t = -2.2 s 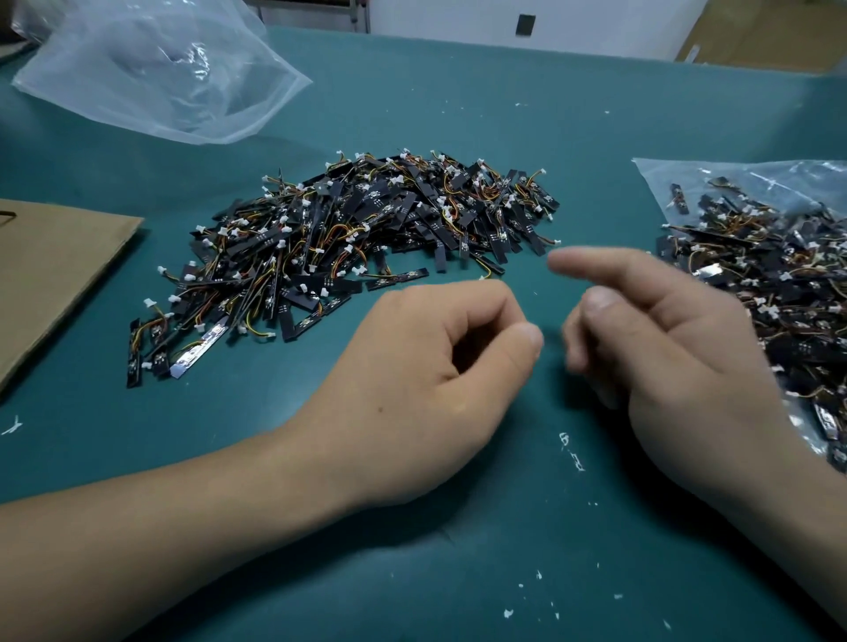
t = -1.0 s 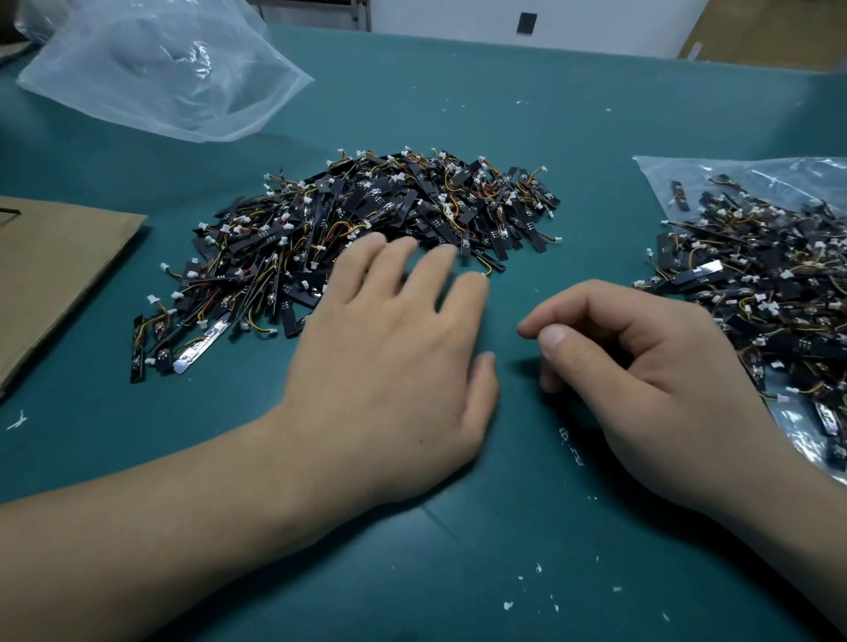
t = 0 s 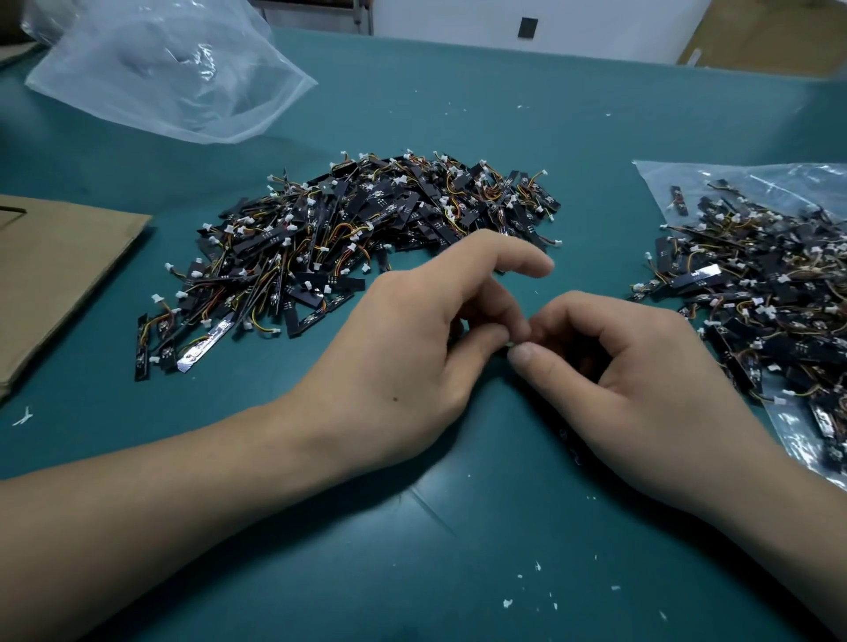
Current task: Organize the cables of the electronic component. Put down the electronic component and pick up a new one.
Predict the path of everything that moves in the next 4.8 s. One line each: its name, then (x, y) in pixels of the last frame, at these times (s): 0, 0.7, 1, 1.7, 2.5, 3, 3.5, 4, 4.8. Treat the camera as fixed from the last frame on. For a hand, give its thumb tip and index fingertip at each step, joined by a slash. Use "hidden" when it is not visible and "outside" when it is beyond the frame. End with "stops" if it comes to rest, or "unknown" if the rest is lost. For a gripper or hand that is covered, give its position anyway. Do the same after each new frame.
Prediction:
black circuit strip with wires and white plug: hidden (531, 308) (534, 313) (541, 320) (553, 326) (538, 322) (537, 326) (534, 336) (551, 300)
left hand: (492, 328)/(536, 268) (525, 311)/(528, 316) (522, 304)/(511, 324) (530, 310)/(512, 329) (533, 313)/(530, 320) (521, 302)/(517, 328) (521, 310)/(511, 335) (523, 316)/(511, 339) (497, 290)/(486, 315)
right hand: (517, 352)/(526, 359) (562, 316)/(550, 344) (566, 315)/(556, 348) (561, 320)/(557, 346) (583, 299)/(554, 367) (559, 319)/(556, 368) (562, 326)/(557, 370) (553, 332)/(562, 397) (575, 320)/(577, 390)

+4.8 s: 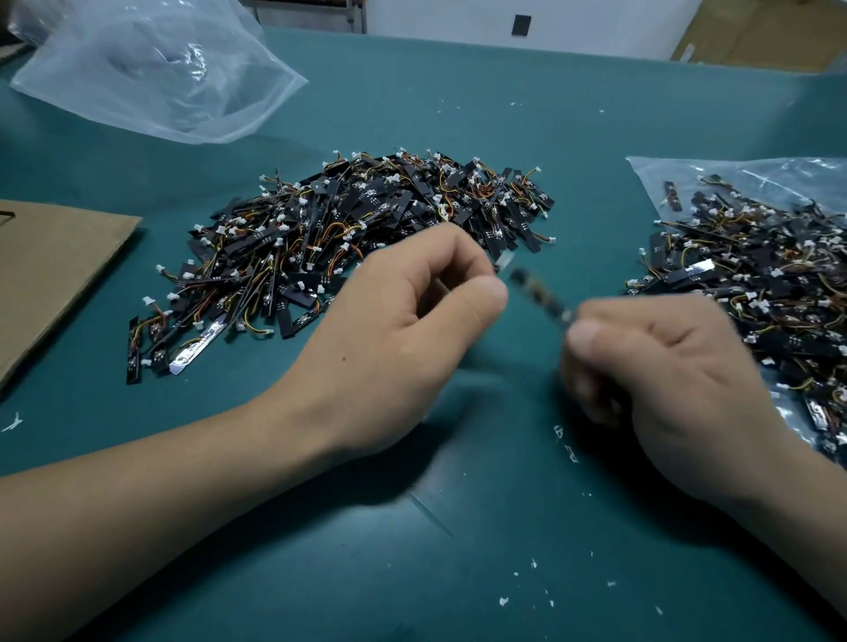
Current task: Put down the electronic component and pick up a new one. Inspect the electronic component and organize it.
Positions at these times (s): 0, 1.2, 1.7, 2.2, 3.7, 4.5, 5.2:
black circuit strip with wires and white plug: hidden hidden hidden (485, 390) (534, 334) (527, 342) (535, 353)
left hand: (490, 288)/(479, 313) (516, 392)/(497, 347) (489, 401)/(514, 276) (441, 358)/(527, 241) (533, 319)/(524, 349) (507, 335)/(492, 386) (519, 340)/(487, 388)
right hand: (568, 317)/(571, 387) (536, 329)/(522, 344) (521, 347)/(514, 320) (505, 359)/(503, 333) (547, 325)/(548, 379) (552, 341)/(550, 395) (559, 352)/(565, 411)

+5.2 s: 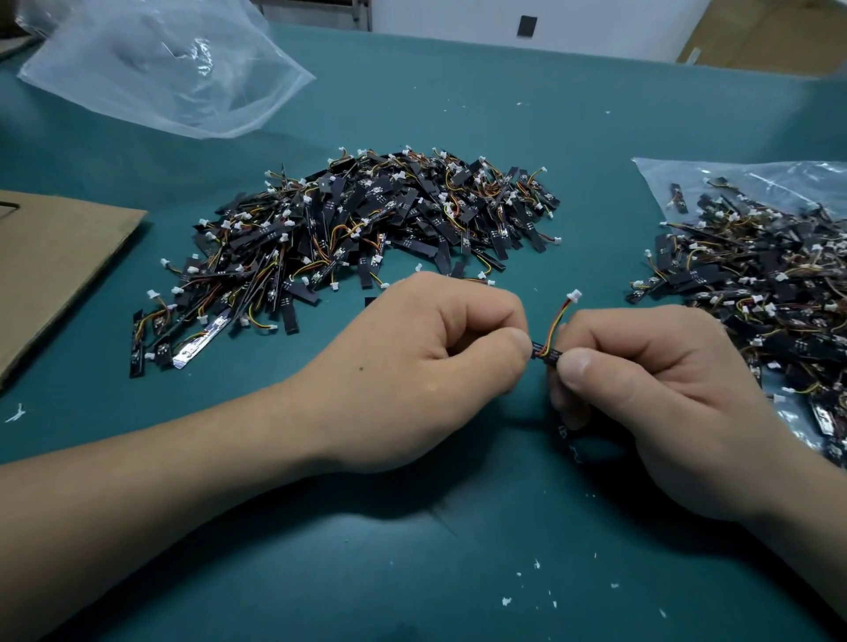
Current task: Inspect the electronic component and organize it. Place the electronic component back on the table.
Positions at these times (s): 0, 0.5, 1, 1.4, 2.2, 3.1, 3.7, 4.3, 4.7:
black circuit strip with wires and white plug: hidden hidden hidden hidden hidden hidden (559, 326) (537, 347) (539, 349)
left hand: (525, 339)/(493, 387) (522, 341)/(502, 389) (529, 345)/(514, 394) (528, 349)/(518, 402) (440, 339)/(492, 315) (531, 339)/(533, 339) (545, 312)/(517, 382) (503, 330)/(478, 377) (483, 332)/(471, 368)
right hand: (565, 352)/(570, 411) (564, 349)/(569, 408) (575, 352)/(587, 408) (576, 357)/(613, 416) (602, 283)/(559, 332) (546, 333)/(548, 371) (589, 302)/(573, 350) (578, 322)/(569, 375) (587, 327)/(571, 378)

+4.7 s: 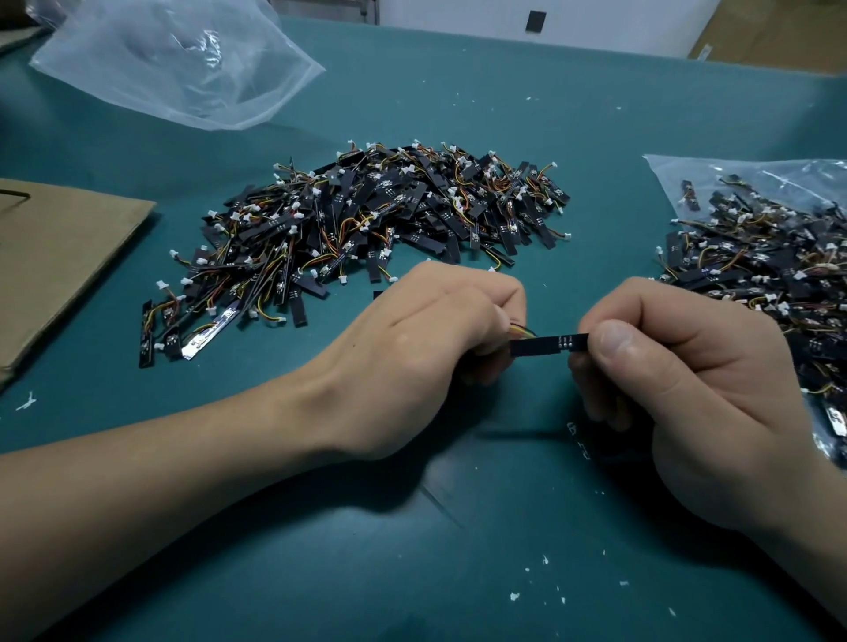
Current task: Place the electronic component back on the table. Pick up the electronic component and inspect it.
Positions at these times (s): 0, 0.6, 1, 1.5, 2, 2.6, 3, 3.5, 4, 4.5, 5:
black circuit strip with wires and white plug: (551, 344) (564, 320) (564, 308) (558, 312) (564, 299) (554, 333) (551, 332) (549, 337) hidden hidden hidden
black circuit strip with wires and white plug: hidden hidden hidden hidden hidden hidden hidden hidden (461, 282) (488, 301) (516, 321)
left hand: (493, 326)/(481, 363) (561, 304)/(537, 337) (553, 309)/(533, 323) (539, 306)/(518, 318) (540, 297)/(534, 309) (530, 325)/(509, 366) (525, 327)/(509, 366) (521, 329)/(503, 369) (494, 288)/(513, 262) (502, 360)/(538, 341) (494, 296)/(513, 286)
right hand: (600, 322)/(583, 374) (583, 307)/(569, 350) (594, 295)/(589, 322) (582, 311)/(581, 332) (602, 298)/(574, 351) (579, 332)/(580, 382) (576, 329)/(570, 369) (582, 331)/(577, 384) (694, 236)/(638, 251) (610, 284)/(573, 305) (528, 331)/(540, 353)

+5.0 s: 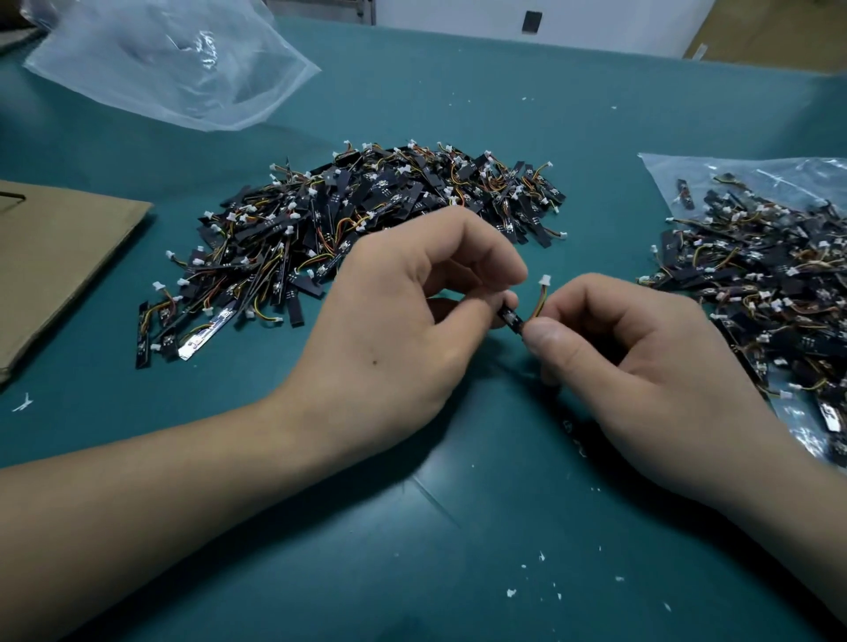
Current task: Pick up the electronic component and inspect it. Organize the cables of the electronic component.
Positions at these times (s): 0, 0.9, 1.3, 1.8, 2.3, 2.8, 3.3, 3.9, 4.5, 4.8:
black circuit strip with wires and white plug: (512, 319) (552, 325) (559, 322) (551, 322) (544, 341) (552, 326) (552, 329) (553, 334) (553, 335) (550, 341)
left hand: (490, 295)/(508, 284) (534, 303)/(518, 341) (530, 312)/(525, 344) (525, 310)/(507, 343) (530, 330)/(495, 359) (529, 320)/(510, 364) (525, 323)/(506, 367) (525, 330)/(508, 372) (522, 330)/(497, 370) (521, 331)/(492, 371)
right hand: (524, 329)/(536, 351) (576, 325)/(577, 382) (586, 319)/(579, 366) (572, 317)/(554, 365) (559, 334)/(550, 385) (572, 323)/(552, 367) (575, 321)/(560, 374) (575, 324)/(560, 376) (572, 328)/(558, 379) (570, 335)/(565, 390)

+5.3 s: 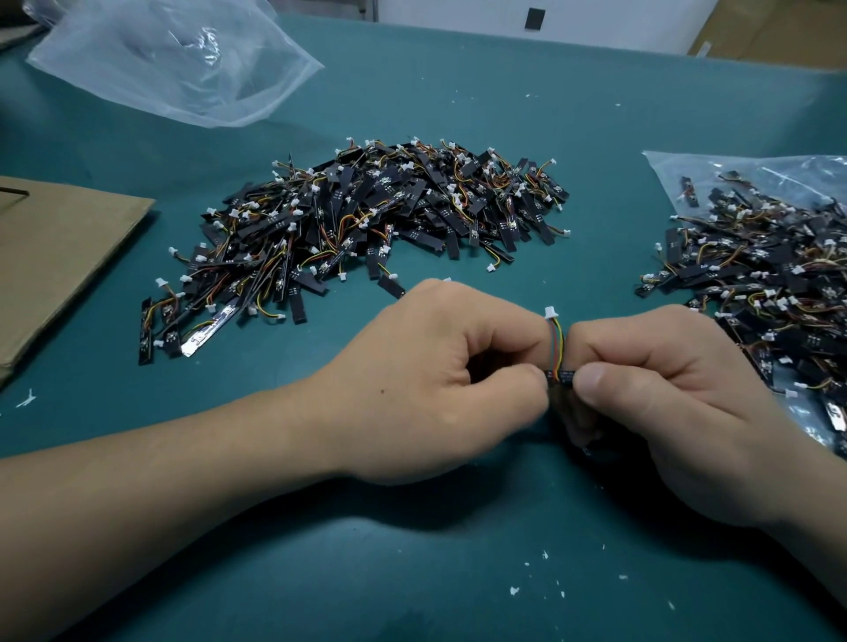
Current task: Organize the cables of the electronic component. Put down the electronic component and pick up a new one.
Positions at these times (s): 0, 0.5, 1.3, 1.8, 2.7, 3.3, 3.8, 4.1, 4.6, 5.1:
black circuit strip with wires and white plug: (559, 377) (553, 353) hidden hidden hidden hidden hidden hidden hidden hidden
black circuit strip with wires and white plug: (393, 287) hidden hidden hidden (535, 308) (522, 308) (519, 309) (556, 317) (549, 320) (547, 324)
left hand: (523, 374)/(494, 400) (521, 321)/(520, 356) (474, 327)/(534, 256) (488, 337)/(545, 291) (525, 301)/(534, 293) (527, 304)/(526, 301) (524, 309)/(509, 281) (543, 304)/(533, 338) (523, 311)/(529, 352) (524, 309)/(524, 352)
right hand: (579, 362)/(582, 417) (566, 350)/(612, 424) (524, 351)/(516, 325) (513, 359)/(523, 361) (593, 286)/(574, 308) (541, 323)/(539, 361) (534, 333)/(540, 368) (573, 320)/(555, 363) (574, 321)/(559, 369) (563, 326)/(558, 375)

